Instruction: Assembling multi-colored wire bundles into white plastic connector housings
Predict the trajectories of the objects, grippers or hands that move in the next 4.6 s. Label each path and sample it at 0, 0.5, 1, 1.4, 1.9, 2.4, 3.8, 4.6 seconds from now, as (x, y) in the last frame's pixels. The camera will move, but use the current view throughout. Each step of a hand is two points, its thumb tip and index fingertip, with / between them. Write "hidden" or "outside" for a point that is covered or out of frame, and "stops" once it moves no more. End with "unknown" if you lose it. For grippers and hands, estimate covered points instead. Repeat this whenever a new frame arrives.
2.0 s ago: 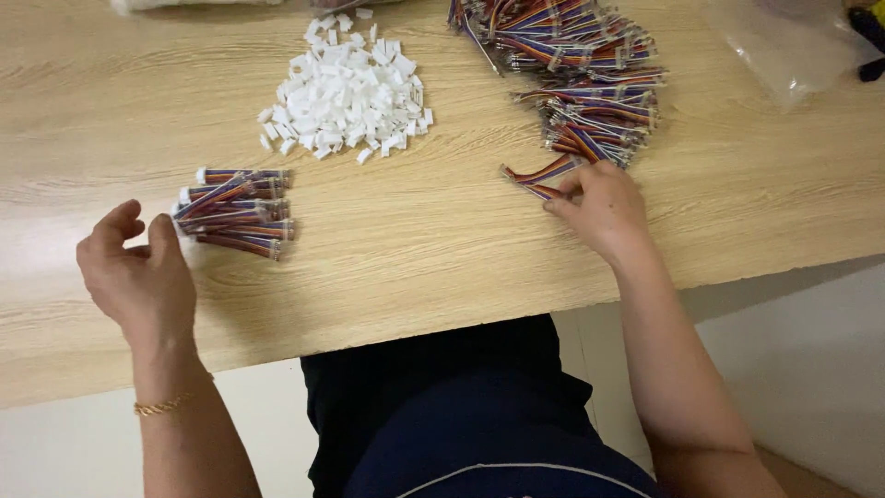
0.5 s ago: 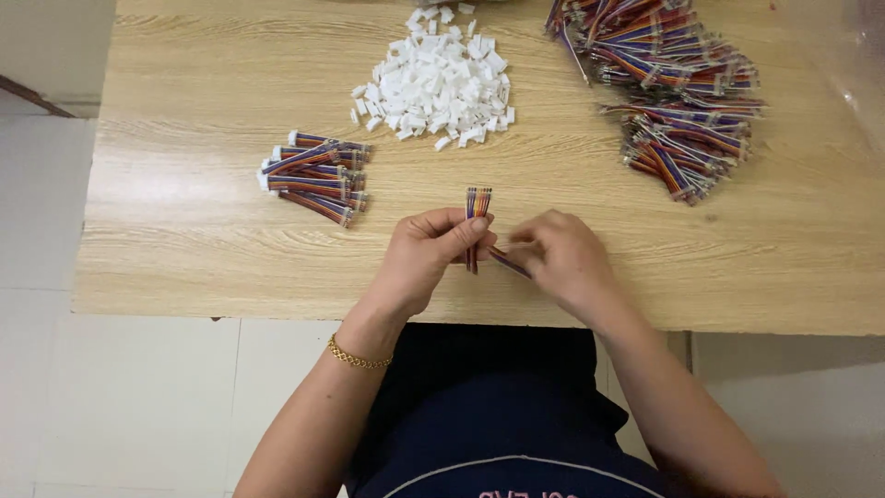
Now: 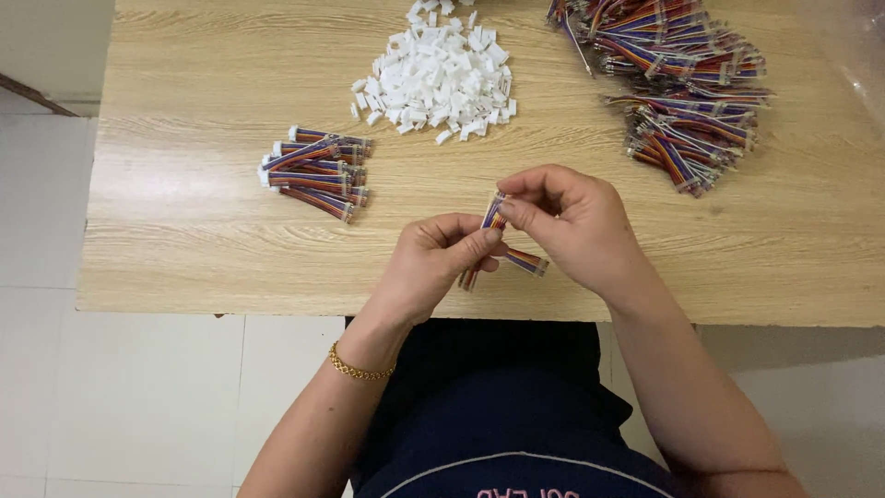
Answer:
multi-colored wire bundle: (484, 235) (484, 233) (492, 231) (502, 221) (497, 238) (494, 230) (511, 241) (522, 227)
left hand: (499, 234)/(500, 229) (493, 229)/(498, 227) (491, 229)/(497, 236) (472, 237)/(476, 240) (488, 244)/(489, 239) (485, 232)/(486, 231) (467, 240)/(479, 205) (457, 197)/(463, 181)
right hand: (500, 208)/(503, 190) (500, 212)/(500, 192) (510, 209)/(509, 178) (532, 202)/(537, 166) (498, 235)/(504, 236) (491, 228)/(497, 235) (500, 235)/(495, 240) (507, 227)/(504, 235)

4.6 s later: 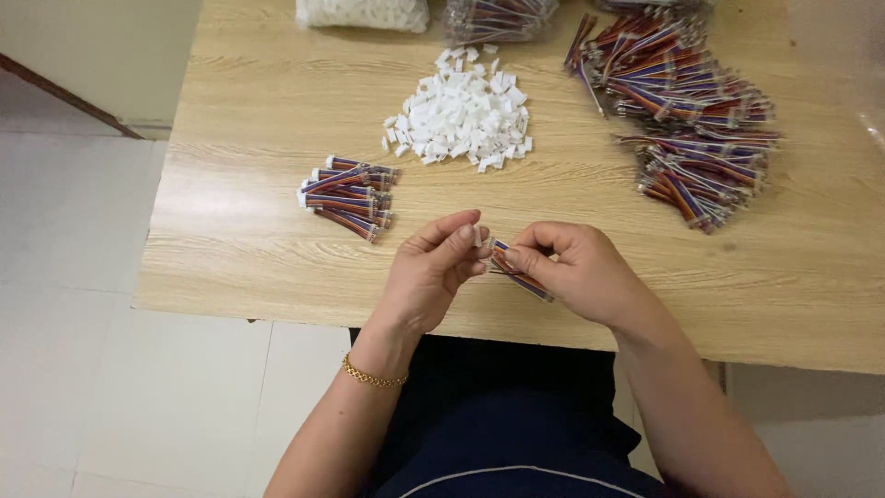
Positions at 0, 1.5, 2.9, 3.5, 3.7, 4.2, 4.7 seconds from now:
left hand: (469, 229)/(475, 215) (467, 239)/(477, 219) (470, 245)/(479, 227) (472, 247)/(482, 229) stops
right hand: (512, 258)/(509, 265) (499, 249)/(497, 257) stops

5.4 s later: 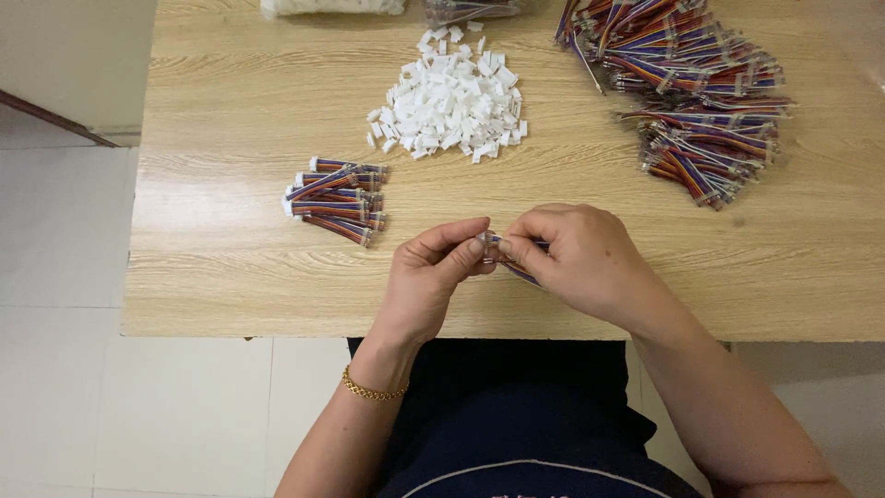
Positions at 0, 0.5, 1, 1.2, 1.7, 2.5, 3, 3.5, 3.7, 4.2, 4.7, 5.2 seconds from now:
multi-colored wire bundle: (526, 246) (523, 249) (527, 246) (527, 246) (528, 247) (524, 246) (505, 225) (513, 214) (513, 218) (513, 217) (503, 209) (505, 227)
white plastic connector housing: (481, 243) (479, 247) (482, 244) (480, 243) (485, 243) (487, 245) (467, 220) (470, 206) (470, 209) (469, 208) (463, 203) (468, 224)
left hand: (481, 244)/(482, 222) (475, 249)/(477, 228) (482, 249)/(481, 230) (480, 249)/(479, 230) (485, 247)/(484, 229) (489, 245)/(489, 231) (466, 222)/(467, 207) (467, 225)/(472, 229) (470, 226)/(473, 231) (469, 223)/(473, 228) (465, 222)/(469, 224) (454, 219)/(457, 209)
right hand: (507, 241)/(513, 251) (505, 246)/(511, 255) (509, 245)/(519, 257) (508, 241)/(516, 255) (509, 240)/(519, 254) (506, 238)/(512, 252) (509, 232)/(504, 240) (512, 218)/(518, 232) (514, 225)/(520, 236) (518, 227)/(522, 237) (492, 222)/(494, 215) (492, 233)/(498, 239)

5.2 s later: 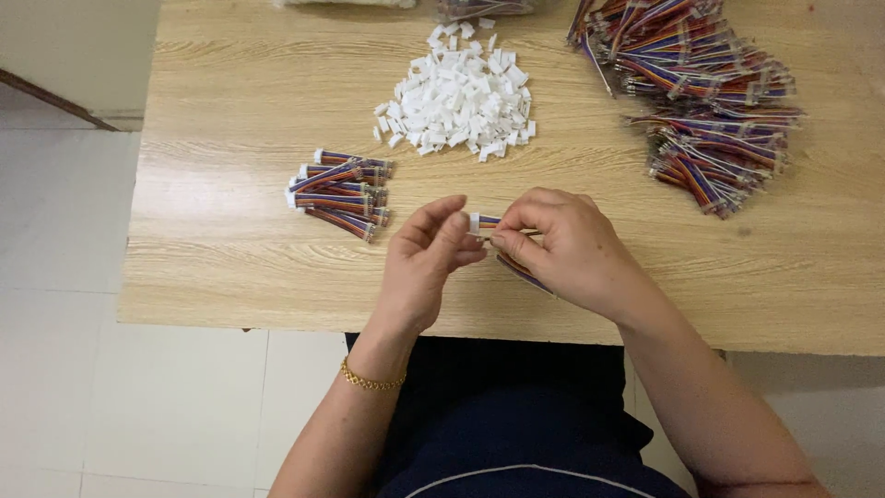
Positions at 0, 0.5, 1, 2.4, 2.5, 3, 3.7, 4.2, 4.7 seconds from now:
multi-colored wire bundle: (512, 227) (509, 230) (510, 229) (344, 179) stops
multi-colored wire bundle: (526, 274) (526, 274) (526, 274) (529, 273) (530, 270) (542, 256) (517, 243) (522, 241) (545, 237)
white plastic connector housing: (474, 223) (474, 227) (473, 225) (304, 172) stops
left hand: (460, 217)/(463, 207) (464, 224)/(475, 215) (468, 223)/(474, 214) (296, 176)/(255, 154) (344, 178)/(324, 150) (531, 258)/(531, 249) (523, 245)/(527, 242) (524, 240)/(528, 244) (509, 253)/(515, 257)
right hand: (499, 233)/(504, 239) (500, 238)/(503, 243) (497, 233)/(500, 241) (554, 306)/(563, 272) (550, 300)/(557, 274) (549, 253)/(552, 255) (536, 229)/(535, 204) (535, 233)/(533, 204) (570, 216)/(570, 207)

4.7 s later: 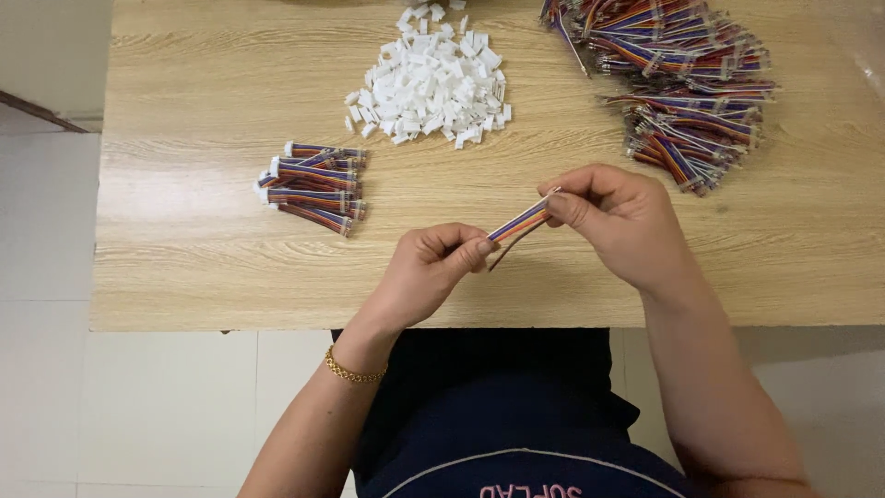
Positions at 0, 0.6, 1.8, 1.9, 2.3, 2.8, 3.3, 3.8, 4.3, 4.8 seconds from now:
multi-colored wire bundle: (521, 224) (501, 247) (510, 233) (509, 233) (513, 231) (507, 233) (511, 215) (531, 206) (495, 233) (496, 237)
left hand: (487, 241)/(494, 246) (491, 252)/(493, 250) (482, 223)/(486, 223) (480, 223)/(484, 223) (481, 222)/(485, 219) (475, 225)/(480, 226) (464, 173)/(459, 170) (464, 152)/(451, 146) (464, 253)/(465, 243) (460, 247)/(456, 231)
right hand: (546, 201)/(546, 192) (503, 246)/(512, 245) (502, 230)/(501, 242) (501, 234)/(500, 244) (506, 229)/(503, 237) (490, 231)/(483, 240) (496, 207)/(494, 216) (513, 200)/(513, 208) (474, 227)/(472, 238) (476, 235)/(473, 241)

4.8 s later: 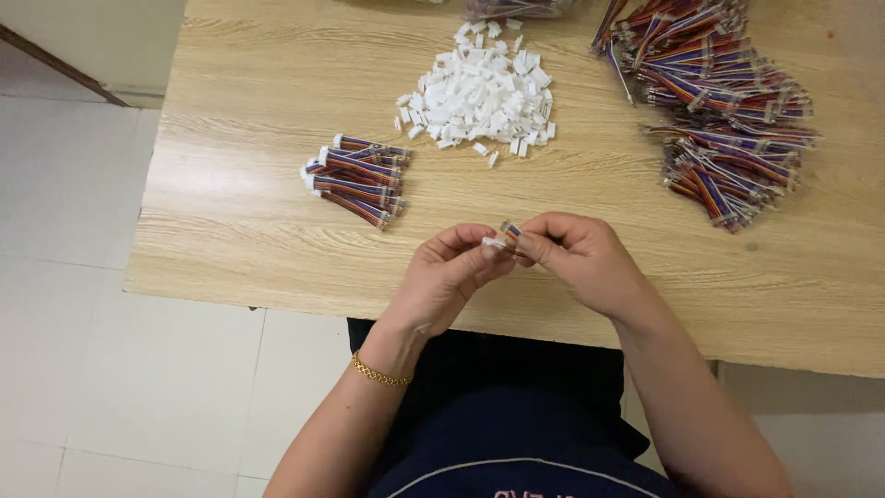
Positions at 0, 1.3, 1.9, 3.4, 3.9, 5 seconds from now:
right hand: (516, 239)/(511, 245) (524, 255)/(522, 267) (524, 252)/(522, 264) (527, 247)/(529, 258) (529, 248)/(537, 261) (527, 243)/(527, 254)

